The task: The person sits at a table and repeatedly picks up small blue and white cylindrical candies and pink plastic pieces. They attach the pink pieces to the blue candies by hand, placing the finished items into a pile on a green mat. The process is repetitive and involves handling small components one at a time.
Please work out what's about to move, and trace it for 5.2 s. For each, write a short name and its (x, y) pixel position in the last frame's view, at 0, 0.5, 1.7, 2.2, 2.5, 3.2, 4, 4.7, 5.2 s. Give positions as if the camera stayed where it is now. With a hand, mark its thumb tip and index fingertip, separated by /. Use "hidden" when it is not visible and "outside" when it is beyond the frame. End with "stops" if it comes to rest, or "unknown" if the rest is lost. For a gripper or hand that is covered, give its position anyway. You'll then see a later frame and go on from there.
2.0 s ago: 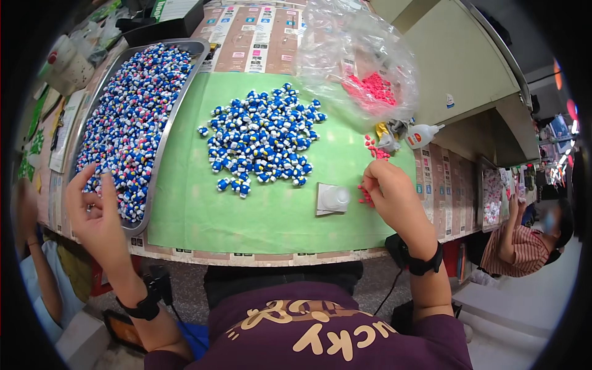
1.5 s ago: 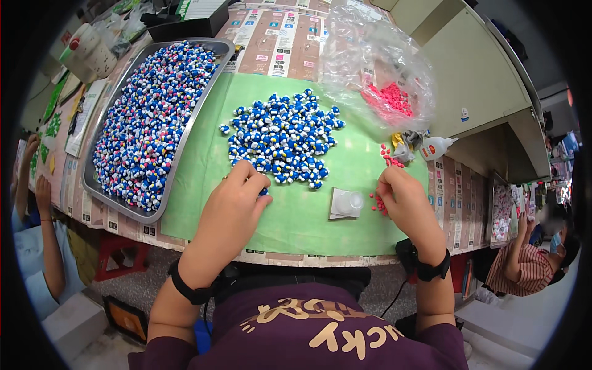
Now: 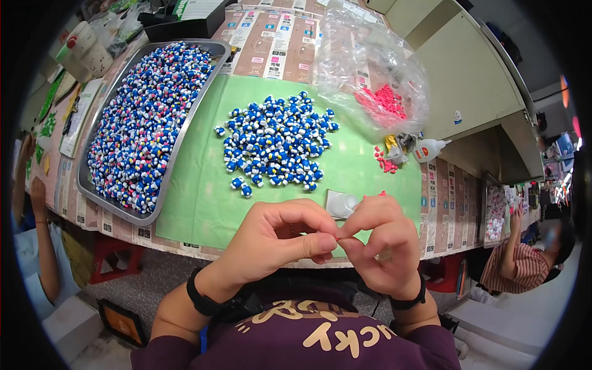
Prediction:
blue and white candy-like piece: hidden hidden (322, 215) (203, 187) (131, 165) hidden hidden hidden hidden
blue and white candy-like piece: (246, 191) (246, 191) (246, 191) (246, 191) (246, 191) (239, 193) (267, 200) (300, 208) (332, 212)
tiny pink plastic piece: (337, 239) hidden (327, 221) hidden hidden hidden hidden hidden hidden
tiny pink plastic piece: hidden hidden hidden hidden hidden hidden (342, 244) (353, 197) (335, 219)
left hand: (330, 241)/(337, 235) (320, 234)/(327, 225) (319, 232)/(320, 215) (202, 196)/(196, 194) (134, 172)/(126, 164) (243, 197)/(240, 189) (333, 242)/(340, 240) (297, 223)/(299, 202) (328, 230)/(325, 211)
right hand: (340, 243)/(358, 245) (367, 221)/(371, 221) (331, 225)/(348, 226) (386, 191)/(398, 192) (375, 198)/(376, 196) (374, 190)/(374, 189) (354, 242)/(364, 246) (366, 202)/(372, 202) (339, 222)/(366, 235)

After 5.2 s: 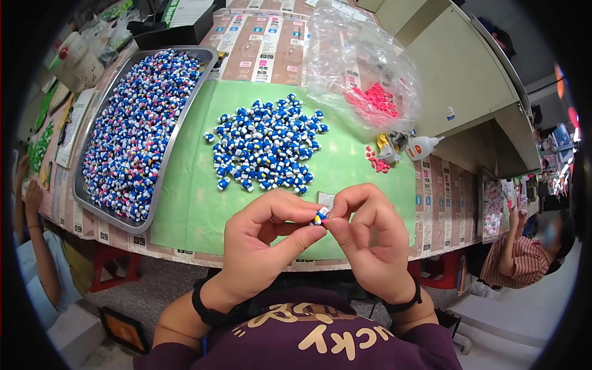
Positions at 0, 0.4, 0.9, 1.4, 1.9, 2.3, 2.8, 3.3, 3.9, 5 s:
blue and white candy-like piece: (320, 216) (307, 234) hidden hidden hidden hidden hidden hidden hidden hidden
blue and white candy-like piece: (223, 183) (223, 183) (223, 183) (221, 187) (238, 198) hidden hidden hidden (271, 211) (315, 226)
tiny pink plastic piece: hidden hidden hidden hidden hidden hidden hidden (322, 248) hidden (318, 232)
left hand: (318, 234)/(314, 214) (295, 239)/(291, 234) (128, 173)/(119, 161) (227, 193)/(225, 183) (232, 200)/(237, 191) (309, 244)/(317, 236) (316, 254)/(320, 253) (313, 246)/(322, 242) (272, 223)/(275, 202) (314, 239)/(310, 231)
right hand: (329, 225)/(356, 237) (336, 221)/(368, 216) (369, 211)/(369, 210) (370, 210)/(372, 207) (367, 215)/(371, 212) (363, 233)/(366, 230) (334, 265)/(341, 267) (340, 254)/(339, 254) (363, 202)/(355, 200) (321, 231)/(348, 229)

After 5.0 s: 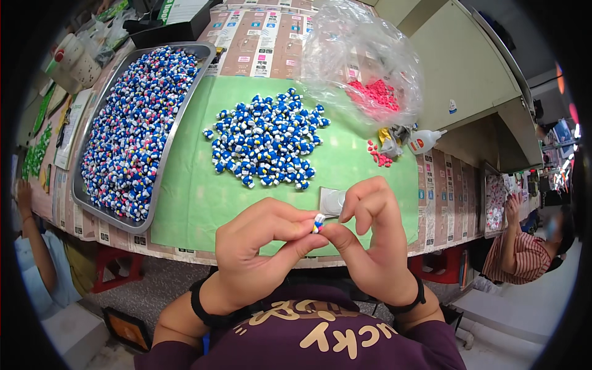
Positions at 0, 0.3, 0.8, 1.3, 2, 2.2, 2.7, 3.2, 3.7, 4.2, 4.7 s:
blue and white candy-like piece: (317, 223) (221, 205) hidden hidden hidden hidden hidden hidden hidden hidden hidden
blue and white candy-like piece: (266, 180) (266, 180) (266, 180) (269, 190) hidden hidden hidden (281, 213) (276, 206) (324, 210) (281, 225)
tiny pink plastic piece: hidden hidden hidden hidden (318, 237) (324, 236) (336, 214) (345, 196) (344, 194) (331, 219) hidden
left hand: (316, 236)/(312, 228) (218, 212)/(207, 213) (228, 188)/(225, 168) (264, 199)/(268, 186) (311, 235)/(316, 231) (319, 237)/(318, 228) (318, 238)/(318, 231) (285, 219)/(297, 209) (281, 217)/(286, 196) (319, 230)/(314, 206) (270, 230)/(263, 226)
right hand: (323, 228)/(351, 226) (374, 190)/(393, 190) (373, 192)/(372, 192) (374, 201)/(375, 201) (325, 239)/(345, 247) (330, 242)/(350, 245) (339, 242)/(342, 243) (354, 199)/(369, 201) (354, 196)/(366, 197) (336, 220)/(363, 237) (346, 222)/(376, 213)

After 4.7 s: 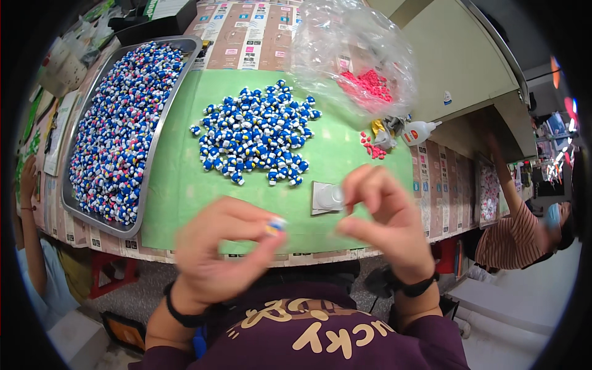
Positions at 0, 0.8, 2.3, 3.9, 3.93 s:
blue and white candy-like piece: (272, 177) hidden (309, 215) (94, 176) (88, 174)
left hand: (263, 230)/(256, 226) (278, 191)/(281, 176) (311, 225)/(323, 205) (99, 188)/(88, 178) (89, 182)/(80, 172)
right hand: (343, 218)/(374, 209) (372, 183)/(369, 183) (364, 209)/(366, 208) (379, 187)/(389, 186) (376, 192)/(383, 189)

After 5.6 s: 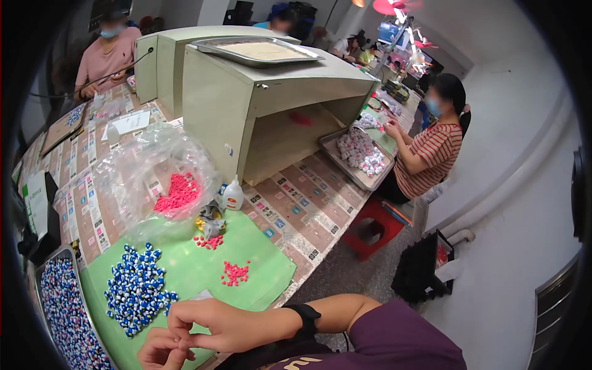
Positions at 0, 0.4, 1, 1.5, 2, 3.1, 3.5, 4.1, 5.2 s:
blue and white candy-like piece: hidden hidden (166, 339) (178, 332) (180, 330) (184, 336) (89, 366) hidden hidden
tiny pink plastic piece: hidden hidden hidden (198, 301) (191, 326) (186, 342) hidden hidden hidden
left hand: (180, 345)/(181, 341) (191, 341)/(180, 337) (174, 345)/(159, 331) (182, 341)/(169, 324) (183, 340)/(173, 323) (191, 346)/(177, 343) outside/(87, 368) (180, 322)/(172, 315) (198, 346)/(193, 340)
right hand: (187, 345)/(191, 337) (194, 334)/(200, 333) (216, 292)/(209, 298) (207, 297)/(207, 299) (194, 325)/(208, 322) (189, 340)/(196, 325) (237, 271)/(234, 268) (239, 283)/(234, 285) (203, 337)/(205, 336)

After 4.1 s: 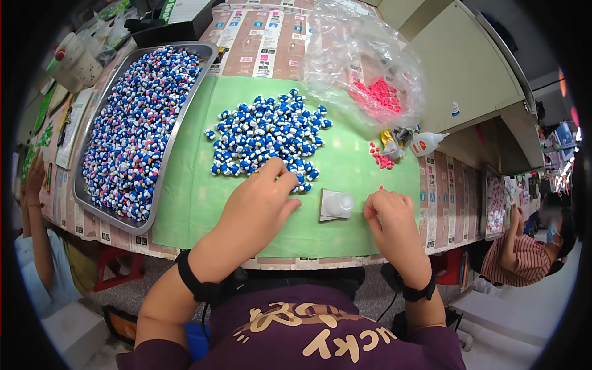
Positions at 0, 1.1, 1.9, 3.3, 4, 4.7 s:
blue and white candy-like piece: hidden hidden (293, 212) (207, 208) hidden hidden
tiny pink plastic piece: hidden (333, 240) (353, 199) hidden hidden hidden
left hand: (289, 201)/(290, 189) (322, 249)/(327, 240) (289, 221)/(301, 202) (210, 216)/(195, 213) (297, 199)/(309, 187) (328, 227)/(334, 219)
right hand: (372, 213)/(372, 212) (339, 243)/(359, 249) (372, 202)/(368, 203) (377, 196)/(394, 193) (376, 198)/(375, 195) (343, 226)/(355, 229)

